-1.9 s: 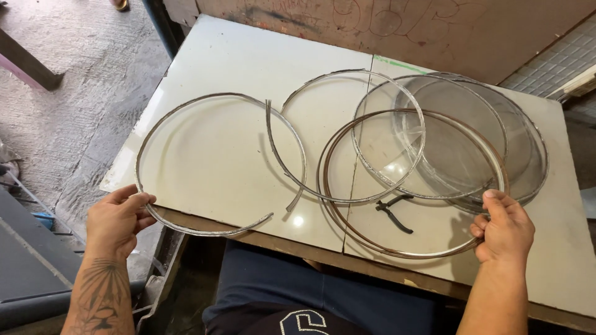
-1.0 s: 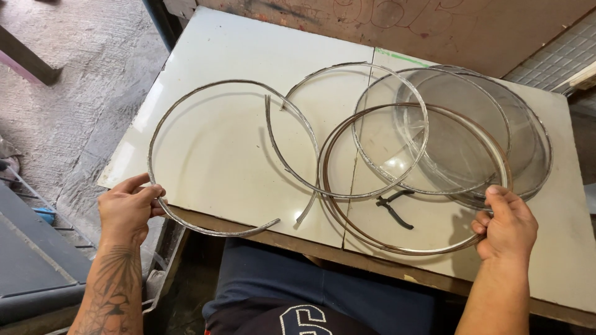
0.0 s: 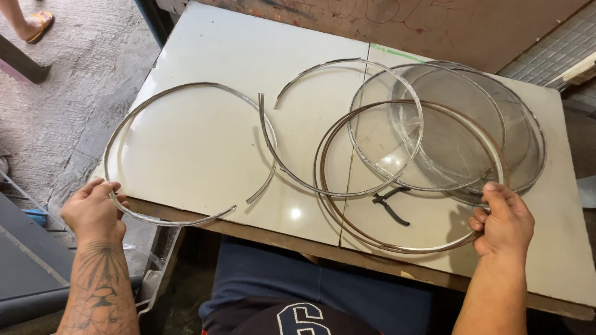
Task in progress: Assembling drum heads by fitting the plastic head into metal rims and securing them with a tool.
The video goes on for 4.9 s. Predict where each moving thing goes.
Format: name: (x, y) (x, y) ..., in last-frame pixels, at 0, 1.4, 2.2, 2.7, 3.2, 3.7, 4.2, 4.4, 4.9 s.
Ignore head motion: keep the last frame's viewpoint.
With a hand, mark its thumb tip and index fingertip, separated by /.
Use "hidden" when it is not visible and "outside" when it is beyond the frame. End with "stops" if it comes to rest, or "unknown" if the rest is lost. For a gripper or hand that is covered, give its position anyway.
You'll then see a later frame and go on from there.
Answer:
split silver metal ring: (191, 154) (193, 147) (190, 139) (187, 135) stops
split silver metal ring: (342, 128) (342, 128) (342, 128) (342, 128) (342, 128) (342, 128) (357, 55) (193, 74) outside
bunch of bronze metal rims: (411, 177) (412, 179) (412, 180) (413, 180) (409, 180) (406, 183) (412, 190) stops
left hand: (109, 184)/(103, 180) (212, 182)/(209, 181) (208, 181)/(207, 186) (205, 204)/(213, 194) (222, 189)/(229, 186) (312, 204)/(316, 198) (307, 152)/(313, 140) (194, 162)/(200, 154) (116, 182)/(114, 177)
right hand: (487, 186)/(490, 191) (488, 189)/(490, 194) (490, 189)/(492, 196) (490, 190)/(491, 195) (487, 191)/(491, 193) (489, 198)/(492, 199) (499, 206)/(507, 211) (501, 209)/(507, 215) (500, 209)/(506, 219)

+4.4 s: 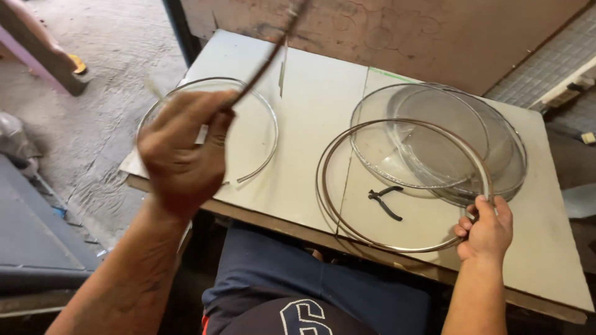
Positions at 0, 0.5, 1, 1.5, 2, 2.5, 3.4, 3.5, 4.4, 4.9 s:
split silver metal ring: (207, 132) (207, 132) (207, 132) (207, 132) (207, 132) (207, 132) (197, 82) (186, 81) (235, 97) (246, 80)
split silver metal ring: (233, 42) (86, 69) (192, 155) (196, 178) (175, 136) (203, 127) (202, 86) (191, 87) (231, 90) (245, 74)
bunch of bronze metal rims: (404, 185) (404, 185) (406, 188) (407, 187) (405, 188) (402, 186) (407, 149) (413, 141) (452, 156) (448, 154)
left hand: (227, 104)/(232, 96) (166, 126)/(163, 124) (258, 135)/(258, 116) (133, 201)/(134, 205) (109, 133)/(116, 134) (167, 143)/(125, 153) (127, 77)/(130, 92) (114, 77)/(117, 89) (212, 131)/(211, 129) (224, 118)/(210, 114)
right hand: (480, 198)/(485, 204) (479, 198)/(483, 207) (483, 199)/(486, 207) (485, 200)/(490, 208) (481, 201)/(486, 205) (478, 199)/(484, 197) (488, 156)/(482, 140) (490, 153)/(486, 133) (542, 190)/(536, 161) (532, 193)/(528, 160)

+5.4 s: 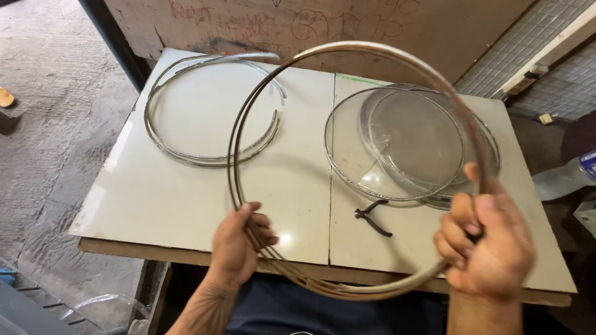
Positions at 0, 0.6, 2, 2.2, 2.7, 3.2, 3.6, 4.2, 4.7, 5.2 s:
bunch of bronze metal rims: (361, 170) (234, 207) (212, 107) stops
black pliers: (372, 217) (372, 217) (372, 217) (372, 217) (372, 217) (372, 217) (372, 217) (328, 208) (285, 199) (288, 206)
clear plastic drum head: (394, 143) (394, 143) (394, 143) (394, 143) (394, 143) (394, 143) (394, 143) (392, 143) (389, 154) (384, 155)
left hand: (246, 206)/(258, 206) (145, 216)/(154, 215) (159, 148)/(149, 150) (170, 146)/(167, 150) (172, 141)/(150, 141) (181, 164)/(172, 158) (352, 227)/(356, 219) (338, 215)/(313, 214) (306, 203)/(285, 193) (292, 211)/(292, 201)
right hand: (486, 199)/(469, 169) (309, 247)/(316, 223) (267, 133)/(280, 132) (247, 141)/(260, 134) (249, 139)/(264, 135) (324, 181)/(326, 172) (404, 220)/(410, 215) (408, 189)/(401, 192) (406, 202)/(409, 194) (404, 199)/(403, 187)

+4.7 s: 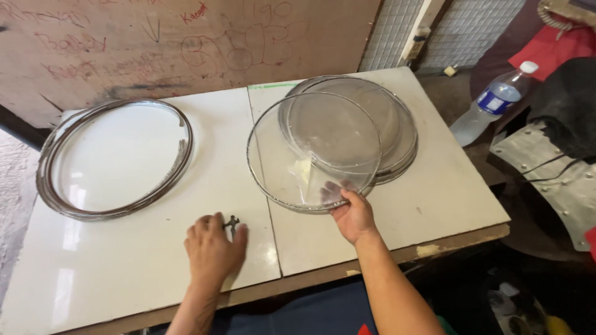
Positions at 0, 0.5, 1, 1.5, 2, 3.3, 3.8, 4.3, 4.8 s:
black pliers: (226, 226) (233, 232) (240, 240) (210, 235) (221, 240) stops
clear plastic drum head: (315, 151) (313, 153) (314, 153) (314, 153) (297, 152) (285, 160) stops
left hand: (243, 225)/(224, 221) (234, 237)/(233, 227) (237, 244)/(238, 234) (200, 227)/(207, 222) (215, 232)/(230, 223) (220, 234)/(232, 226) stops
right hand: (341, 191)/(342, 183) (340, 189)/(336, 177) (340, 187)/(333, 180) (340, 188)/(333, 179) (341, 206)/(335, 190) stops

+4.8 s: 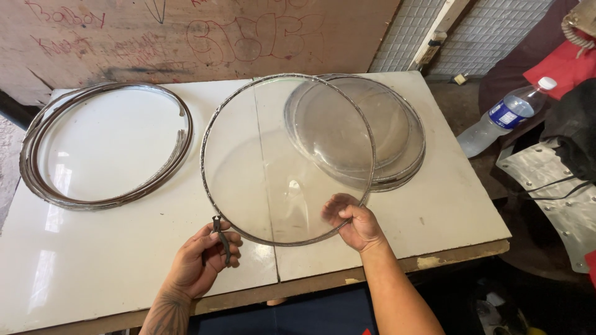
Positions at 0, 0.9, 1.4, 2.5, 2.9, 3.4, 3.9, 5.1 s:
black pliers: (218, 240) (219, 239) (226, 232) (204, 210) (189, 219) (180, 233) (182, 237) (138, 228)
clear plastic drum head: (288, 159) (286, 159) (291, 171) (291, 169) (271, 167) (249, 173) (260, 187) (265, 175)
left hand: (217, 235)/(228, 228) (219, 235)/(229, 229) (238, 231)/(233, 222) (211, 203)/(208, 194) (196, 210)/(193, 207) (196, 230)/(190, 230) (197, 235)/(194, 227) (166, 222)/(149, 213)
right hand: (342, 216)/(335, 198) (340, 217)/(334, 198) (344, 207)/(336, 188) (378, 189)/(341, 175) (329, 214)/(302, 193) (314, 194)/(305, 184) (333, 190)/(330, 188) (361, 187)/(364, 181)

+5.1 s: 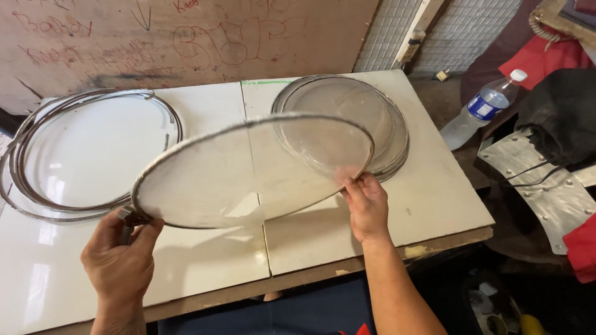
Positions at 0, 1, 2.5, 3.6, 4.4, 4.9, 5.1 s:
black pliers: (128, 226) (126, 230) (205, 223) (228, 240) (257, 240) (257, 243) (258, 245)
clear plastic drum head: (252, 171) (249, 214) (281, 151) (281, 148) (302, 112) (289, 117) (278, 120)
left hand: (157, 220)/(139, 211) (139, 231)/(137, 215) (225, 217)/(208, 212) (243, 247)/(230, 235) (258, 263)/(273, 255) stops
right hand: (346, 179)/(349, 174) (335, 193)/(335, 177) (359, 169)/(355, 161) (299, 219)/(305, 185) (305, 217)/(309, 187) (300, 223)/(305, 194) (298, 225)/(299, 197)

